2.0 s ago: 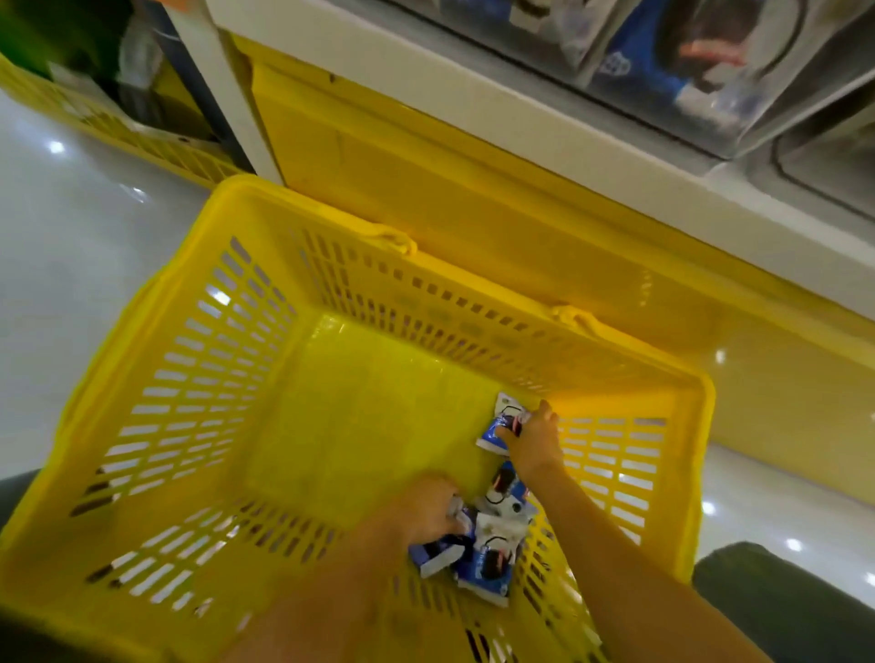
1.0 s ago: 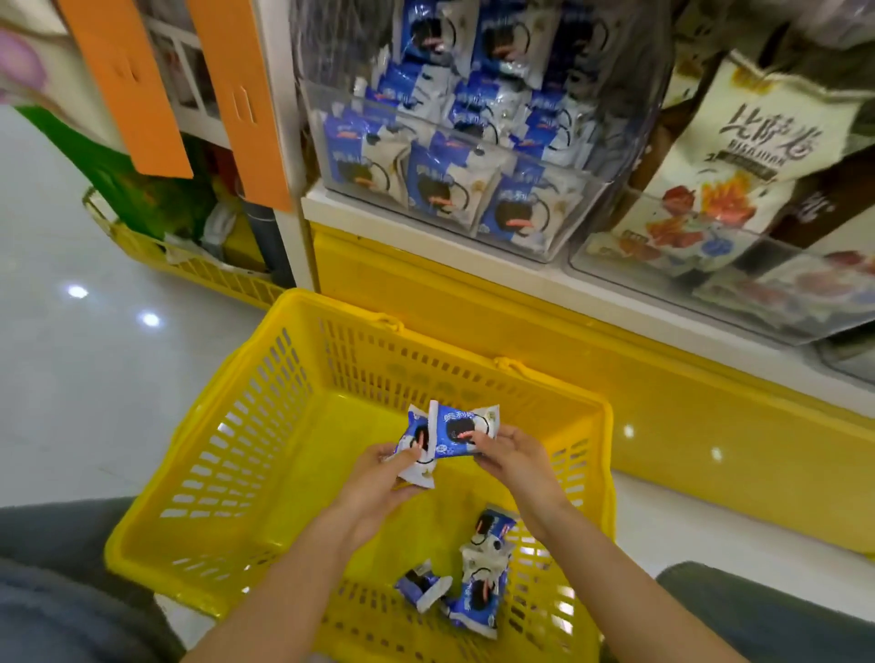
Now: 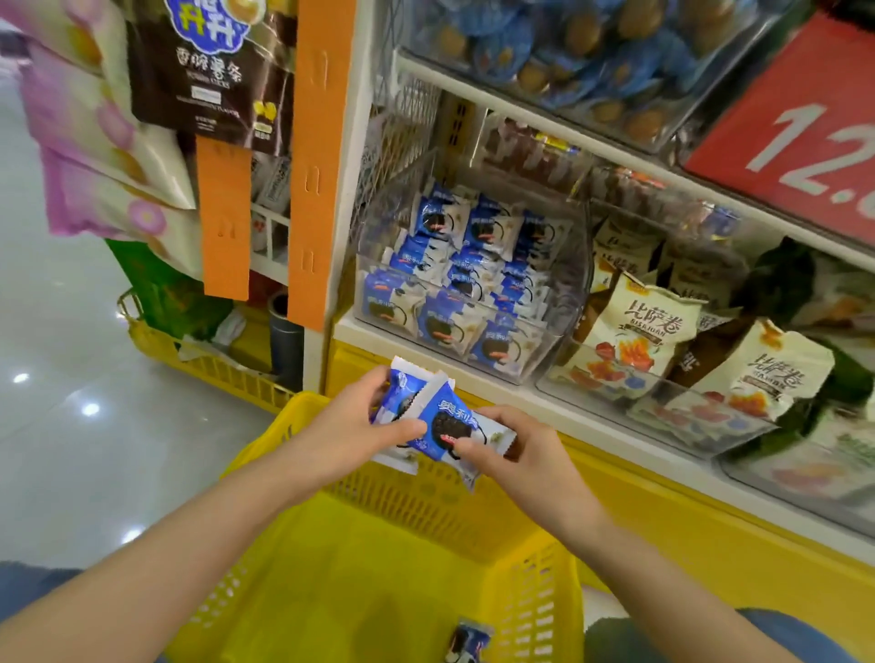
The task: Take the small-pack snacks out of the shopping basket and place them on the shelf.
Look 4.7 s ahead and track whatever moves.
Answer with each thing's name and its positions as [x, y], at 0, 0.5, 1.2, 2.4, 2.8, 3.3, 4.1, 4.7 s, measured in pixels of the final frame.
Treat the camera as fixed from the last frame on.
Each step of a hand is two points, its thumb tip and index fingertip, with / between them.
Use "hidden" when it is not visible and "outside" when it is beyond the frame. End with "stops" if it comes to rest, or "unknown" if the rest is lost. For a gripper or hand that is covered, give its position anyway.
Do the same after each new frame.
blue and white mini Oreo packet: [458, 431] [512, 203] [535, 225] [526, 221] [510, 223] [524, 225] hidden hidden
blue and white mini Oreo packet: [399, 410] [386, 280] [392, 248] [389, 267] [393, 270] [391, 272] [409, 267] [503, 262]
left hand: [429, 422]/[428, 380] [395, 263]/[388, 242] [390, 228]/[391, 218] [386, 244]/[389, 234] [391, 247]/[392, 239] [392, 249]/[390, 239] [404, 257]/[406, 240] [446, 270]/[442, 229]
right hand: [451, 440]/[456, 415] [514, 208]/[540, 194] [536, 240]/[547, 219] [512, 228]/[537, 222] [486, 227]/[501, 218] [503, 245]/[520, 215] [487, 202]/[502, 191] [492, 255]/[495, 254]

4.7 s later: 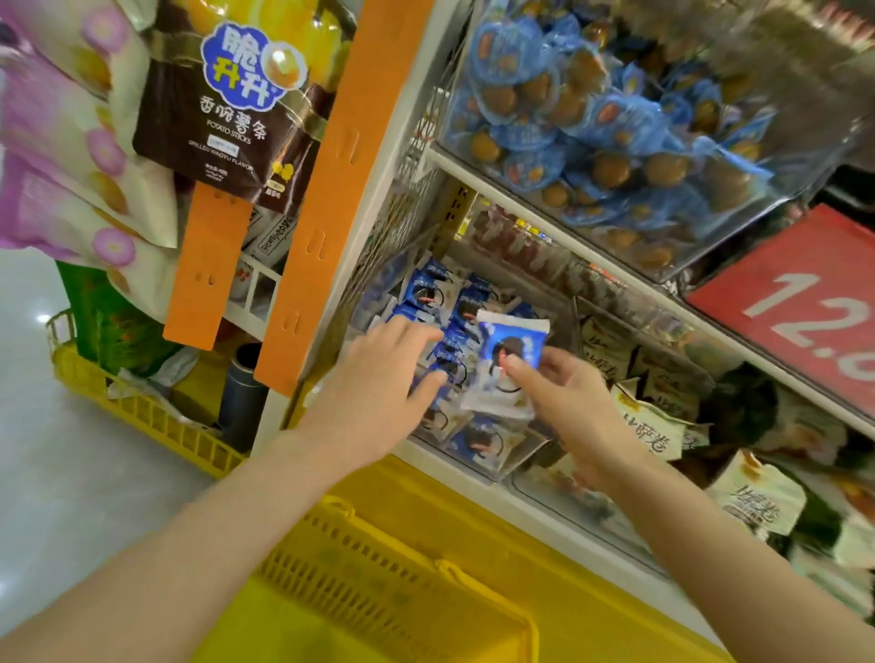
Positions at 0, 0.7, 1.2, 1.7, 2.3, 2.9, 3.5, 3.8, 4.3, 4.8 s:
blue and white mini Oreo packet: [505, 364] [522, 333] stops
left hand: [449, 367]/[448, 321] [418, 355]/[424, 353] [413, 359]/[421, 352] [464, 542]/[465, 530] outside [451, 660]/outside outside outside outside outside
right hand: [497, 357]/[498, 354] [522, 340]/[531, 312] [489, 346]/[490, 331] [531, 602]/[528, 592] outside/[535, 640] outside/[509, 658] outside outside outside outside

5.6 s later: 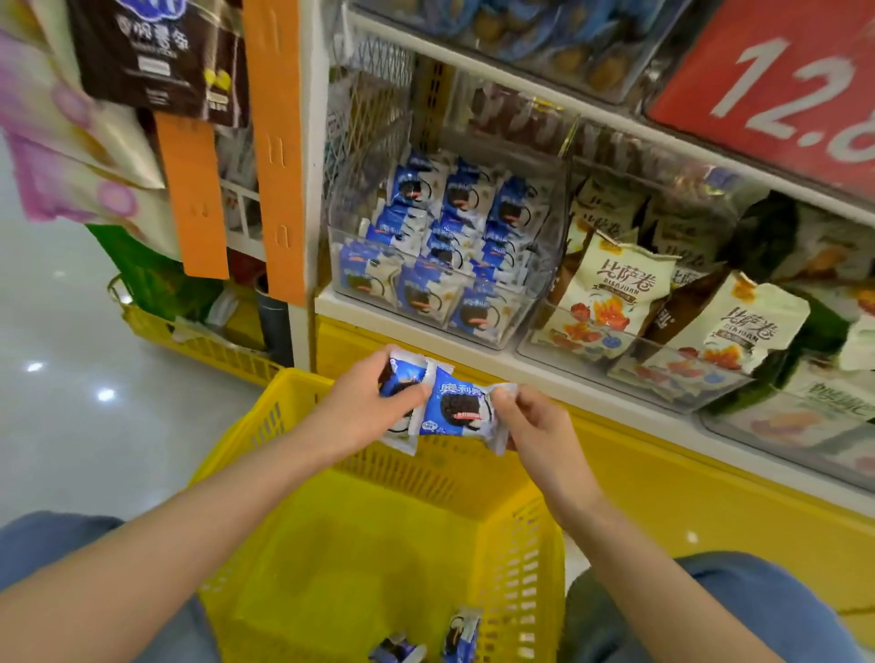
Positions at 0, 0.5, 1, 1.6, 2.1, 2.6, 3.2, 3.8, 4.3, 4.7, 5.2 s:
blue and white mini Oreo packet: [462, 409] [427, 341] [436, 192] [403, 188] stops
blue and white mini Oreo packet: [406, 396] [373, 326] [317, 253] [297, 244] [303, 242] [305, 240] [369, 258] [467, 190] [461, 203] stops
left hand: [433, 379]/[426, 367] [405, 311]/[398, 307] [354, 249]/[321, 220] [328, 248]/[296, 223] [332, 243]/[298, 216] [328, 241]/[296, 218] [362, 237]/[362, 233] [398, 233]/[404, 241] [397, 241]/[400, 251] [399, 239]/[399, 239] [419, 367]/[420, 361]
right hand: [493, 385]/[478, 409] [464, 343]/[453, 338] [451, 192]/[462, 177] [406, 189]/[417, 178] [402, 185]/[420, 139] [388, 160]/[399, 136] [386, 277]/[376, 260] [472, 184]/[484, 162] [466, 200]/[473, 182] [436, 230]/[442, 193] [520, 415]/[520, 400]

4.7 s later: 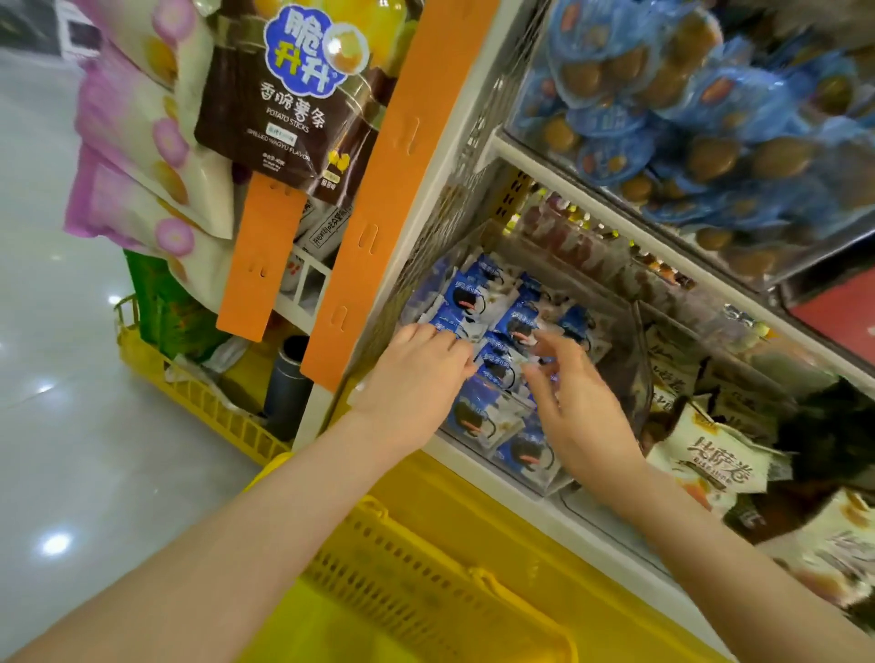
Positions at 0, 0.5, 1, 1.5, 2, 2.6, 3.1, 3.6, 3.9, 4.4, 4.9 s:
left hand: [475, 359]/[469, 354] [479, 529]/[470, 510] outside outside outside outside outside outside outside outside outside
right hand: [522, 362]/[531, 322] [578, 611]/[575, 585] outside outside outside outside outside outside outside outside outside

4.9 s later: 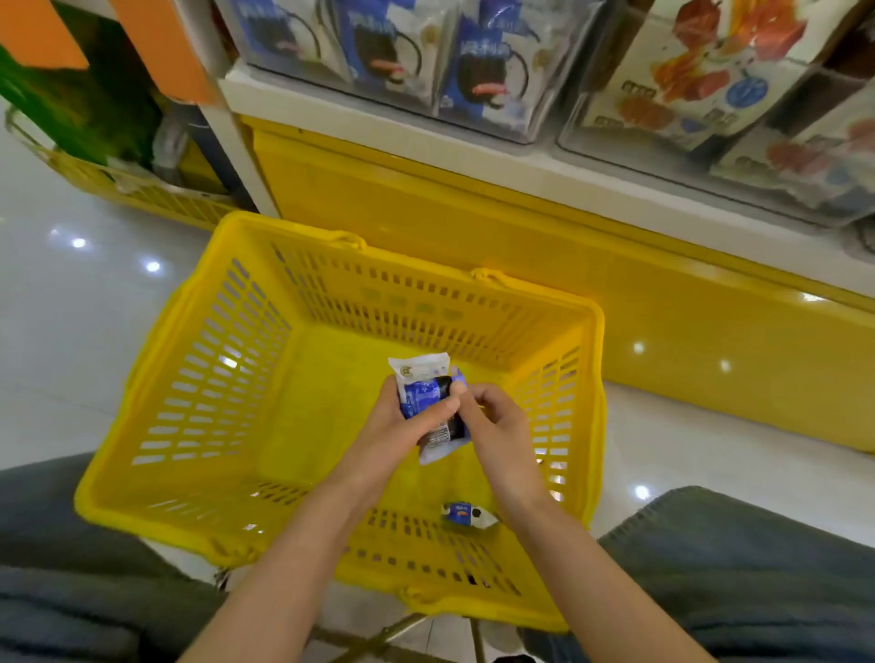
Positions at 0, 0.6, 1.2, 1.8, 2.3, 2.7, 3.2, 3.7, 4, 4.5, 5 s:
blue and white mini Oreo packet: [437, 413] [362, 400] [351, 415] [348, 344] [249, 25] outside outside outside outside outside outside
blue and white mini Oreo packet: [420, 377] [347, 362] [332, 390] [340, 284] outside outside outside outside outside outside outside
blue and white mini Oreo packet: [469, 515] [448, 511] [429, 447] [485, 330] outside outside outside outside stops
left hand: [462, 396]/[441, 369] [380, 385]/[366, 357] [364, 390]/[350, 377] [391, 327]/[390, 294] outside outside outside outside outside outside outside
right hand: [453, 382]/[446, 395] [431, 518]/[444, 497] [424, 417]/[412, 446] [482, 306]/[466, 312] outside outside outside outside outside outside outside

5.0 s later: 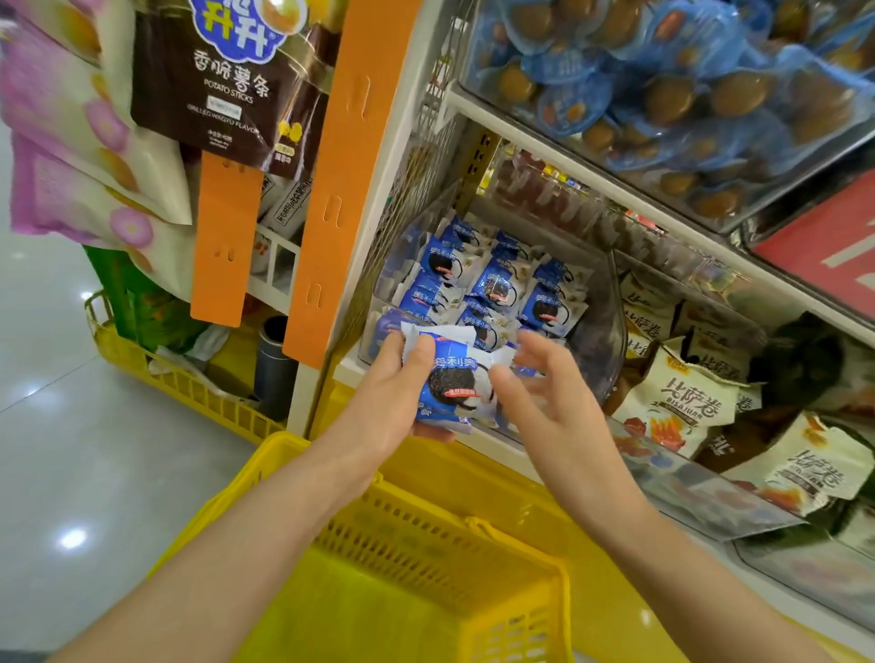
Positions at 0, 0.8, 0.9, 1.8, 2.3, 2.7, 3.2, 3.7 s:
blue and white mini Oreo packet: [462, 383] [472, 265] [457, 261] [436, 272] stops
blue and white mini Oreo packet: [435, 344] [383, 336] [377, 333] [406, 339] [468, 367] [527, 404] [513, 290] [495, 293]
left hand: [426, 327]/[434, 320] [380, 303]/[380, 297] [373, 298]/[371, 295] [415, 332]/[414, 302] [478, 402]/[463, 358] [480, 374]/[482, 369] [452, 327]/[449, 315] [443, 324]/[449, 330]
right hand: [490, 361]/[494, 332] [480, 265]/[488, 267] [464, 262]/[472, 267] [423, 294]/[422, 294] [473, 390]/[455, 383] [528, 409]/[530, 383] [509, 285]/[529, 266] [490, 290]/[502, 274]

